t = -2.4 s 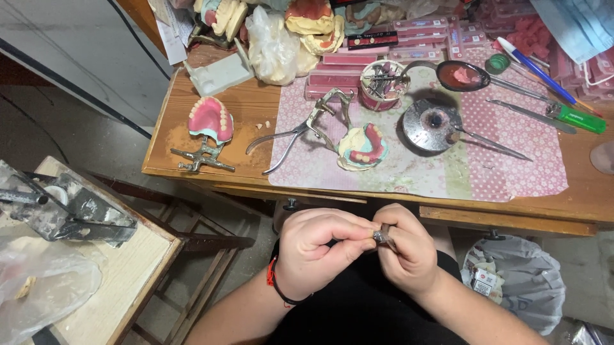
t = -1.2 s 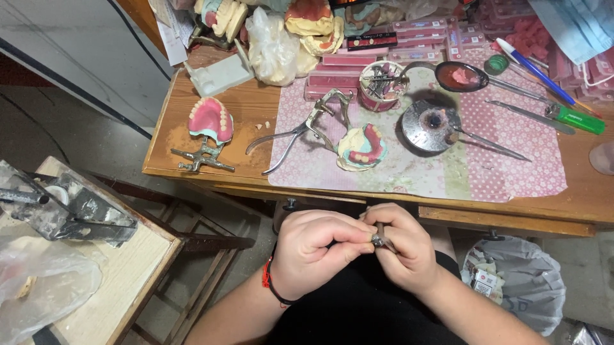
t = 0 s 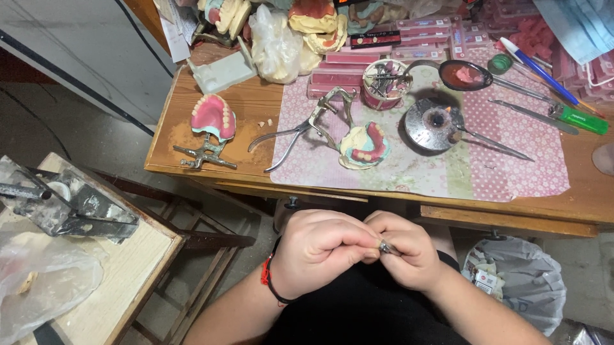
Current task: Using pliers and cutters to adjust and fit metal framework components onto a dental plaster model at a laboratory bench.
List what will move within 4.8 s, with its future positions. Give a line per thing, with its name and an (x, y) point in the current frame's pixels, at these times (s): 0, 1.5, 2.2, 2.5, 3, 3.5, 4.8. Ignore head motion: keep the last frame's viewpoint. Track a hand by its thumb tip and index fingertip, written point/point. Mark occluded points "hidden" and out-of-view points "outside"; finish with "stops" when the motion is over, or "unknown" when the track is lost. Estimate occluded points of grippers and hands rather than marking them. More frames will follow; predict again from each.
steel wire cutters: (391, 249) (386, 241) (391, 243) (391, 244) (393, 246) (396, 248) (388, 216)
left hand: (375, 246)/(376, 245) (376, 244)/(375, 241) (383, 246)/(377, 243) (384, 246)/(377, 243) (385, 249)/(378, 244) (386, 253)/(378, 246) (359, 213)/(359, 219)
right hand: (375, 248)/(366, 260) (372, 236)/(372, 244) (375, 239)/(381, 249) (376, 240)/(386, 253) (380, 240)/(391, 255) (384, 239)/(402, 255) (415, 205)/(399, 191)

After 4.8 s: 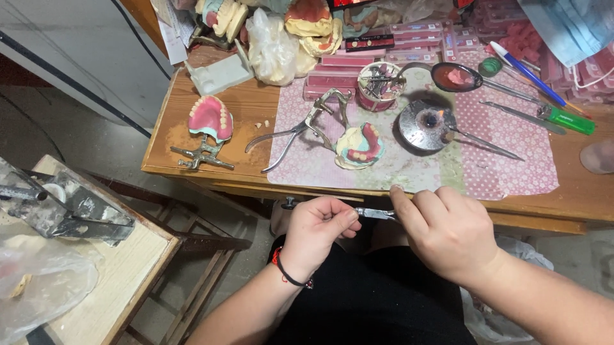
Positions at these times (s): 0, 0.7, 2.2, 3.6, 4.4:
steel wire cutters: (384, 215) (387, 208) (423, 204) (390, 230) (396, 235)
small metal wire clasp: hidden hidden (393, 219) (374, 224) hidden
left hand: (356, 213)/(355, 219) (356, 207)/(356, 208) (393, 223)/(383, 220) (371, 227)/(370, 226) (378, 237)/(376, 239)
right hand: (409, 203)/(394, 190) (417, 200)/(395, 181) (403, 213)/(405, 220) (388, 233)/(374, 233) (390, 229)/(383, 233)

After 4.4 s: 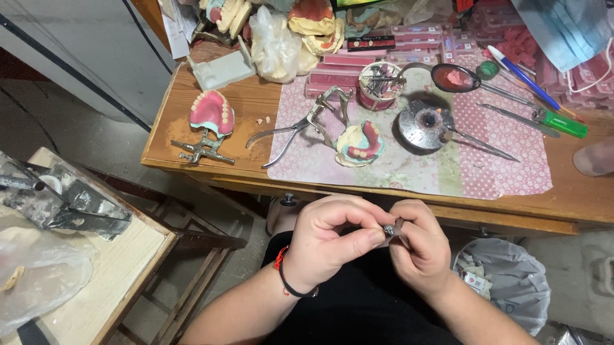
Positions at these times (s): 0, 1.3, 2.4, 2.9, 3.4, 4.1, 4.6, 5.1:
steel wire cutters: (397, 233) (396, 242) (395, 233) (395, 236) (424, 215) (439, 209) (434, 229) (417, 231)
small metal wire clasp: hidden hidden (375, 228) (375, 229) (386, 241) (393, 232) (393, 228) (380, 225)
left hand: (382, 233)/(379, 235) (376, 235)/(379, 230) (364, 228)/(364, 228) (365, 225)/(369, 225) (379, 238)/(381, 236) (389, 237)/(382, 231) (392, 232)/(387, 227) (377, 222)/(374, 224)
right hand: (392, 227)/(385, 230) (398, 234)/(391, 254) (384, 250)/(364, 237) (387, 257)/(365, 245) (392, 241)/(387, 234) (404, 232)/(407, 235) (398, 228)/(406, 219) (384, 229)/(387, 222)

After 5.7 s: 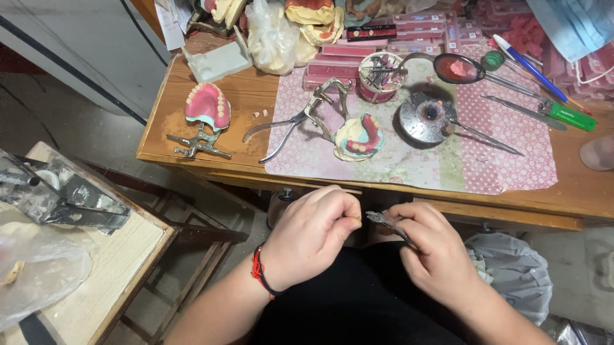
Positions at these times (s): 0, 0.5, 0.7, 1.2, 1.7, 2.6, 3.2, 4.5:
steel wire cutters: (395, 227) (393, 226) (394, 227) (394, 229) (398, 233) (395, 240) (395, 258) (383, 293)
left hand: (351, 219)/(348, 222) (354, 217)/(349, 216) (357, 218)/(350, 218) (360, 221)/(352, 221) (362, 223)/(358, 222) (364, 219)/(366, 223) (373, 239)/(372, 243) (384, 269)/(382, 276)
right hand: (413, 242)/(387, 222) (416, 239)/(390, 226) (413, 233)/(392, 227) (415, 230)/(400, 232) (416, 235)/(398, 247) (407, 247)/(391, 258) (383, 266)/(394, 285) (386, 305)/(377, 325)

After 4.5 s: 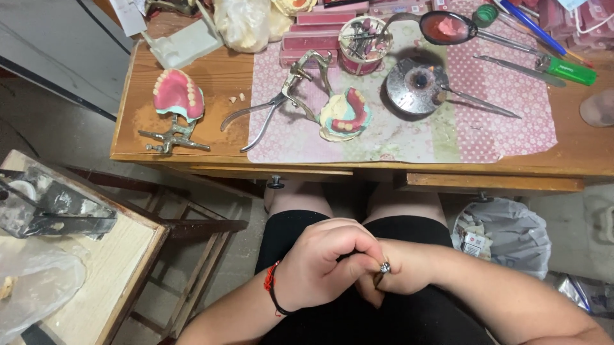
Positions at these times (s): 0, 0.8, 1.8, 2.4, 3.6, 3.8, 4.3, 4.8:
steel wire cutters: (382, 273) (380, 276) (429, 225) (397, 194) (408, 213) (410, 215) (416, 223) (414, 227)
small metal wire clasp: hidden hidden (386, 218) (397, 207) hidden hidden hidden hidden
left hand: (378, 255)/(377, 261) (378, 264)/(376, 264) (381, 227)/(370, 214) (389, 210)/(389, 203) (396, 230)/(410, 229) (397, 230)/(411, 232) (396, 246)/(408, 229) (405, 238)/(415, 237)
right hand: (386, 284)/(378, 305) (393, 286)/(375, 300) (406, 236)/(435, 232) (377, 211)/(361, 193) (390, 231)/(373, 201) (387, 221)/(376, 203) (395, 226)/(384, 207) (391, 242)/(388, 218)

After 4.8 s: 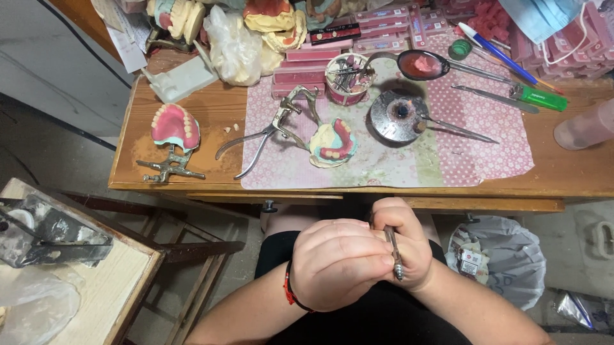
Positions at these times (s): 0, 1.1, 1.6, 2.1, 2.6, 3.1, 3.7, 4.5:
steel wire cutters: (394, 253) (387, 236) (538, 160) (541, 151) stops
small metal wire clasp: hidden hidden hidden (375, 195) (367, 180) (367, 197) (360, 193) hidden
left hand: (386, 264)/(395, 263) (376, 243)/(372, 234) (350, 215)/(349, 225) (372, 198)/(374, 203) (365, 188)/(369, 187) (367, 200)/(362, 196) (353, 195)/(351, 199) (330, 175)/(329, 175)
right hand: (375, 267)/(374, 243) (378, 231)/(366, 226) (528, 172)/(544, 171) (492, 172)/(478, 188) (372, 190)/(369, 182) (373, 198)/(368, 194) (367, 196)/(365, 191) (364, 166)/(364, 171)

